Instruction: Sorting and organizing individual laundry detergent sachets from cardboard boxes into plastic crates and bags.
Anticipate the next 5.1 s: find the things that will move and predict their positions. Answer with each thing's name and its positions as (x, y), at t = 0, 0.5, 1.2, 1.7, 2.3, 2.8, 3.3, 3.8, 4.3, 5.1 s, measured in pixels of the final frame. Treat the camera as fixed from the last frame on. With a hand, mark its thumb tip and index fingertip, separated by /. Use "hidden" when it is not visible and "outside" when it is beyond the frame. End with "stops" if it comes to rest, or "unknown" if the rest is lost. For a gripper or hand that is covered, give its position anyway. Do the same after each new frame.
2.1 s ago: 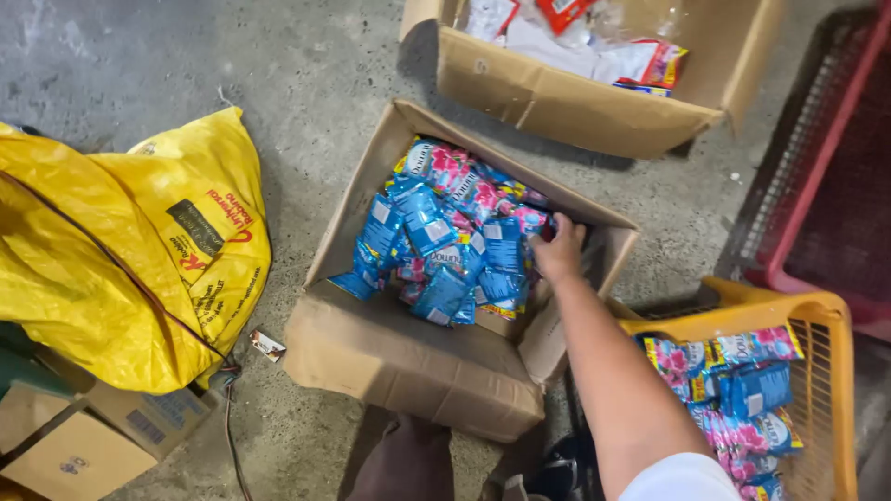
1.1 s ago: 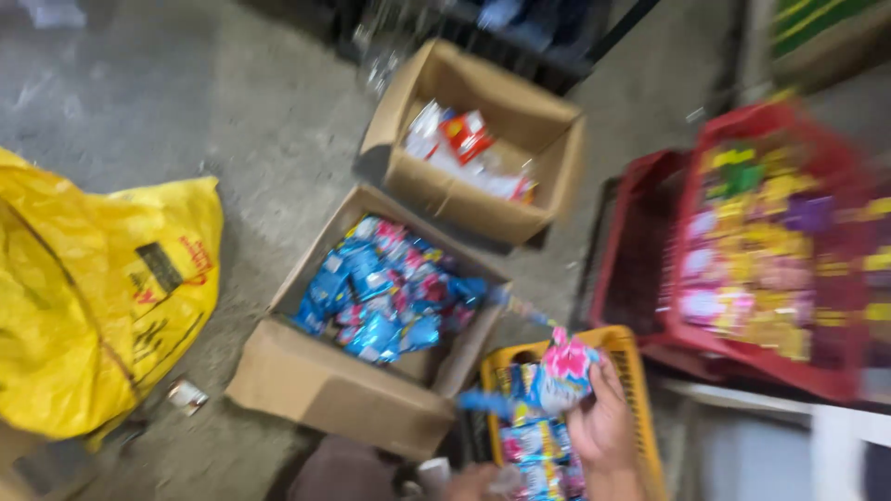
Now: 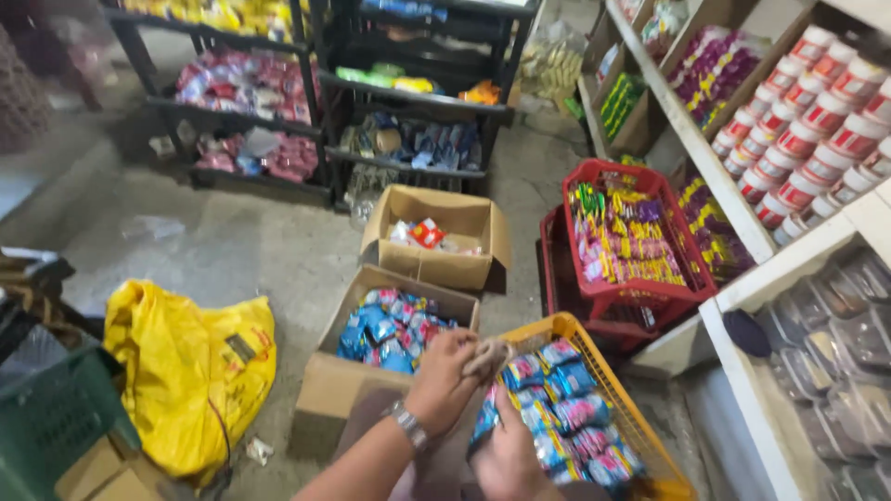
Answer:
strip of blue and pink Downy sachets: (487, 417) (481, 432) (525, 417) (659, 397) (507, 456) (513, 469) (518, 456) (511, 425) (502, 411) (496, 438)
gray-brown cloth: (459, 411) (443, 452) (473, 438) (485, 463) (456, 491) outside (459, 485) (425, 461) (455, 440) (471, 439)
left hand: (481, 377)/(490, 350) (470, 404)/(484, 385) (490, 445)/(482, 391) (489, 477)/(491, 435) (448, 403)/(486, 404) (488, 440)/(504, 427) (498, 448)/(512, 434) (444, 435)/(455, 418) (467, 427)/(478, 398) (466, 407)/(479, 387)
right hand: (502, 388)/(467, 377) (454, 440)/(445, 421) (548, 395)/(527, 382) (744, 364)/(709, 357) (518, 464)/(507, 463) outside (540, 458)/(528, 440) (531, 416)/(524, 407) (496, 424)/(496, 415) (494, 437)/(493, 420)

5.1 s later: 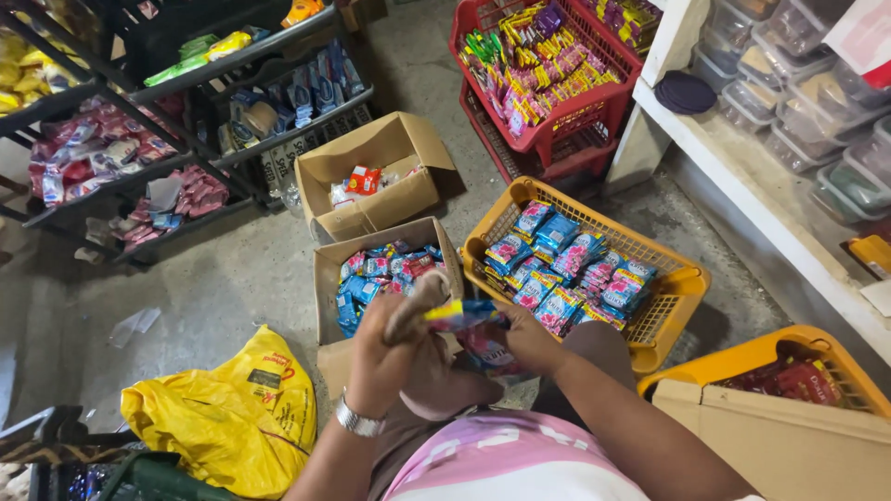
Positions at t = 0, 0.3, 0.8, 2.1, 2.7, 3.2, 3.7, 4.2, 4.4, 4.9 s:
strip of blue and pink Downy sachets: (480, 334) (487, 328) (472, 348) (518, 301) (673, 363) (681, 437) (684, 425) (664, 422) (690, 422) (644, 369)
gray-brown cloth: (434, 359) (439, 382) (435, 391) (417, 381) (409, 391) (429, 399) (528, 379) (540, 402) (540, 407) (522, 391)
left hand: (418, 334)/(418, 311) (436, 392)/(440, 359) (439, 379)/(424, 320) (416, 347)/(415, 312) (391, 356)/(408, 348) (426, 359)/(442, 354) (539, 368)/(550, 329) (597, 422)/(611, 396) (612, 455)/(634, 411) (539, 400)/(540, 360)
right hand: (478, 334)/(470, 321) (493, 295)/(487, 282) (471, 333)/(474, 327) (552, 251)/(532, 238) (799, 328)/(768, 302) (793, 477)/(791, 449) (600, 410)/(604, 386) (683, 407)/(686, 393) (621, 396)/(626, 378) (651, 341)/(648, 337)

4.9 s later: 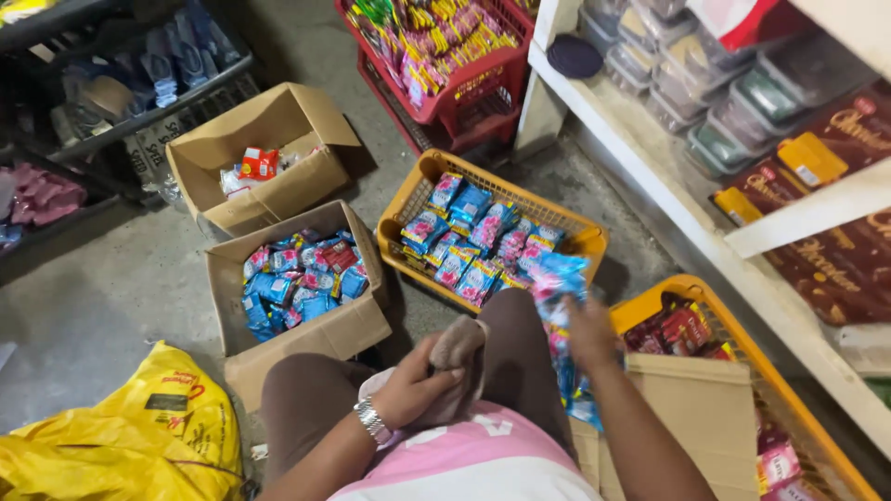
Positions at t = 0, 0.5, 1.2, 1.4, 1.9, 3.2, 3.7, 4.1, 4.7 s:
strip of blue and pink Downy sachets: (561, 327) (660, 261) (377, 330) (376, 330) (393, 316) (306, 319) (234, 346) (125, 398) (274, 324)
gray-brown cloth: (448, 369) (543, 373) (516, 339) stops
left hand: (462, 379)/(461, 338) (542, 392)/(572, 358) (364, 326)/(341, 291) (360, 328)/(350, 314) (378, 337)/(376, 325) (294, 318)/(289, 296) (188, 378)/(158, 334) (40, 446)/(28, 426) (207, 330)/(191, 296)
right hand: (565, 300)/(563, 296) (701, 238)/(686, 212) (395, 311)/(381, 299) (401, 282)/(379, 290) (440, 256)/(413, 266) (399, 339)/(397, 297) (391, 418)/(355, 367) (395, 371)/(395, 358) (399, 349)/(375, 301)

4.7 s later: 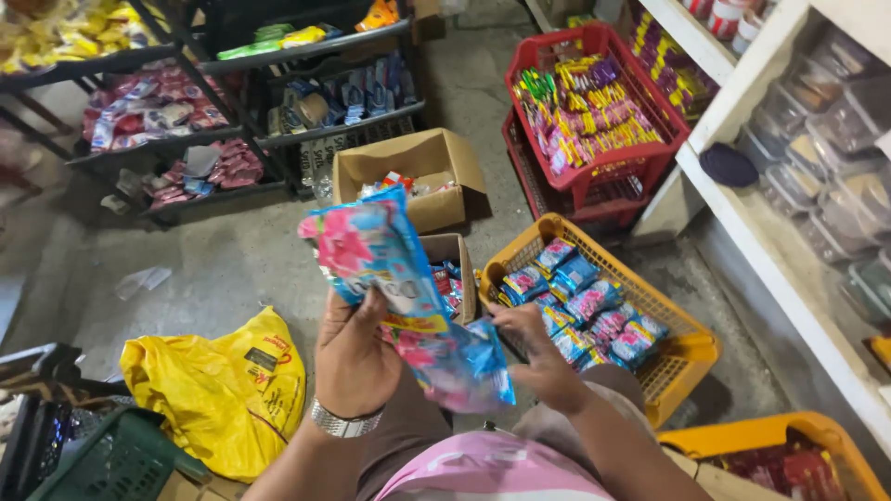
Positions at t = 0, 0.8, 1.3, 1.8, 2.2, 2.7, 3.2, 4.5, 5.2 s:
strip of blue and pink Downy sachets: (411, 313) (424, 330) (489, 332) (487, 348) (504, 369) (470, 342) (474, 331) (482, 366) (465, 342)
left hand: (376, 298)/(375, 267) (390, 295)/(394, 287) (405, 349)/(403, 345) (452, 354)/(442, 320) (469, 369)/(465, 334) (437, 331)/(449, 310) (458, 325)/(458, 302) (432, 386)/(467, 360) (457, 342)/(457, 320)
right hand: (495, 377)/(489, 325) (490, 397)/(478, 381) (561, 339)/(541, 328) (538, 369)/(506, 350) (551, 381)/(501, 351) (496, 371)/(482, 355) (496, 357)/(492, 341) (491, 334)/(465, 335) (487, 342)/(475, 334)

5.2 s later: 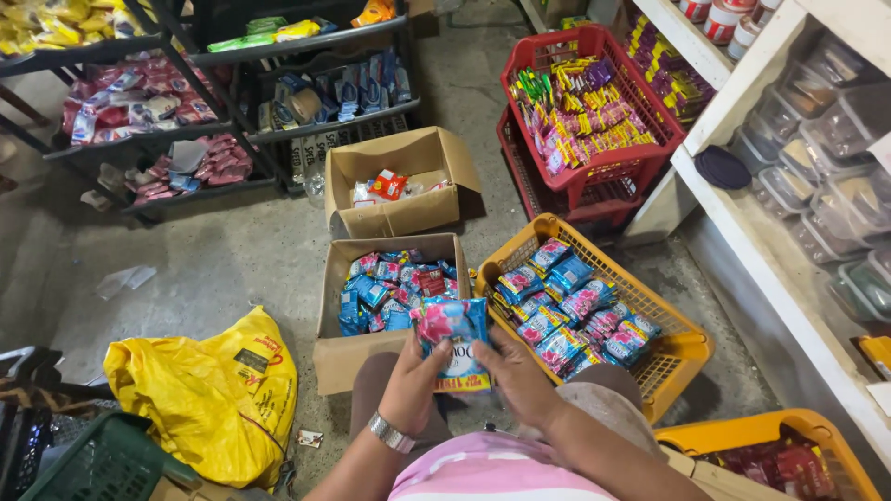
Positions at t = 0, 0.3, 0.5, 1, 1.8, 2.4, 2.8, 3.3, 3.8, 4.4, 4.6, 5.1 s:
strip of blue and pink Downy sachets: (455, 344) (463, 328) (495, 331) (503, 346) (503, 369) (480, 427) (493, 375) (496, 388) (488, 374) (498, 371) (524, 350) (557, 381)
left hand: (447, 344)/(447, 322) (456, 320)/(453, 297) (483, 331)/(482, 308) (458, 371)/(465, 342) (455, 378)/(457, 355) (456, 393)/(454, 365) (456, 387)/(459, 368) (476, 386)/(484, 376) (465, 392)/(470, 359) (469, 390)/(467, 355) (473, 403)/(475, 374) (469, 400)/(478, 387)
right hand: (478, 344)/(465, 336) (529, 344)/(508, 374) (515, 352)/(480, 391) (560, 299)/(515, 274) (497, 351)/(487, 335) (478, 433)/(441, 405) (510, 350)/(493, 331) (513, 356)/(498, 350) (504, 331)/(492, 323) (518, 348)/(497, 342) (549, 321)/(521, 321) (561, 336)/(521, 337)

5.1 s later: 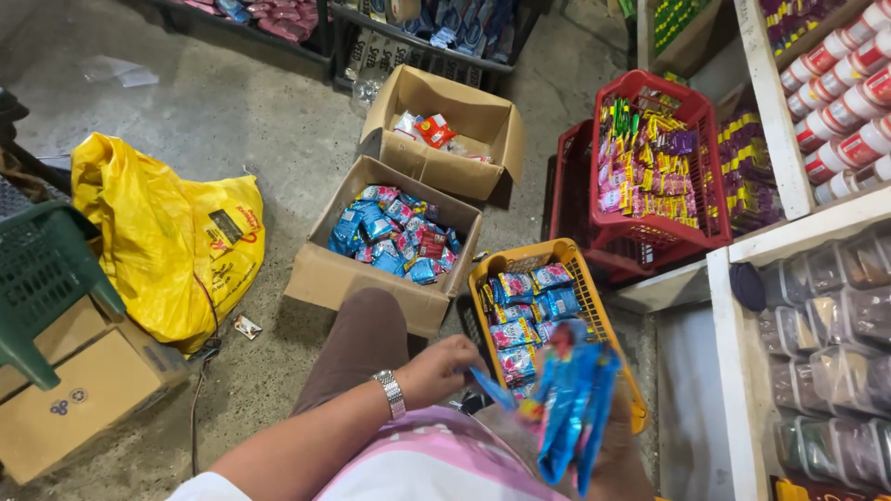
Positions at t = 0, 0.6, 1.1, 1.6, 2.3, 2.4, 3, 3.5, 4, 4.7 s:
strip of blue and pink Downy sachets: (568, 404) (541, 388) (519, 402) (550, 391) (529, 402) (527, 407) (493, 395) (477, 385) (428, 369) (465, 399)
left hand: (466, 377)/(481, 369) (492, 353)/(522, 342) (531, 381)/(553, 370) (508, 394)/(534, 379) (487, 418)/(491, 404) (481, 414)/(492, 392) (483, 407)/(486, 357) (478, 390)/(485, 354) (410, 355)/(445, 359) (455, 382)/(472, 374)
right hand: (601, 370)/(558, 350) (570, 407)/(554, 372) (553, 400)/(528, 374) (590, 386)/(540, 362) (575, 390)/(556, 368) (571, 396)/(551, 372) (509, 388)/(518, 342) (529, 378)/(536, 341) (506, 373)/(491, 375) (496, 354)/(485, 321)

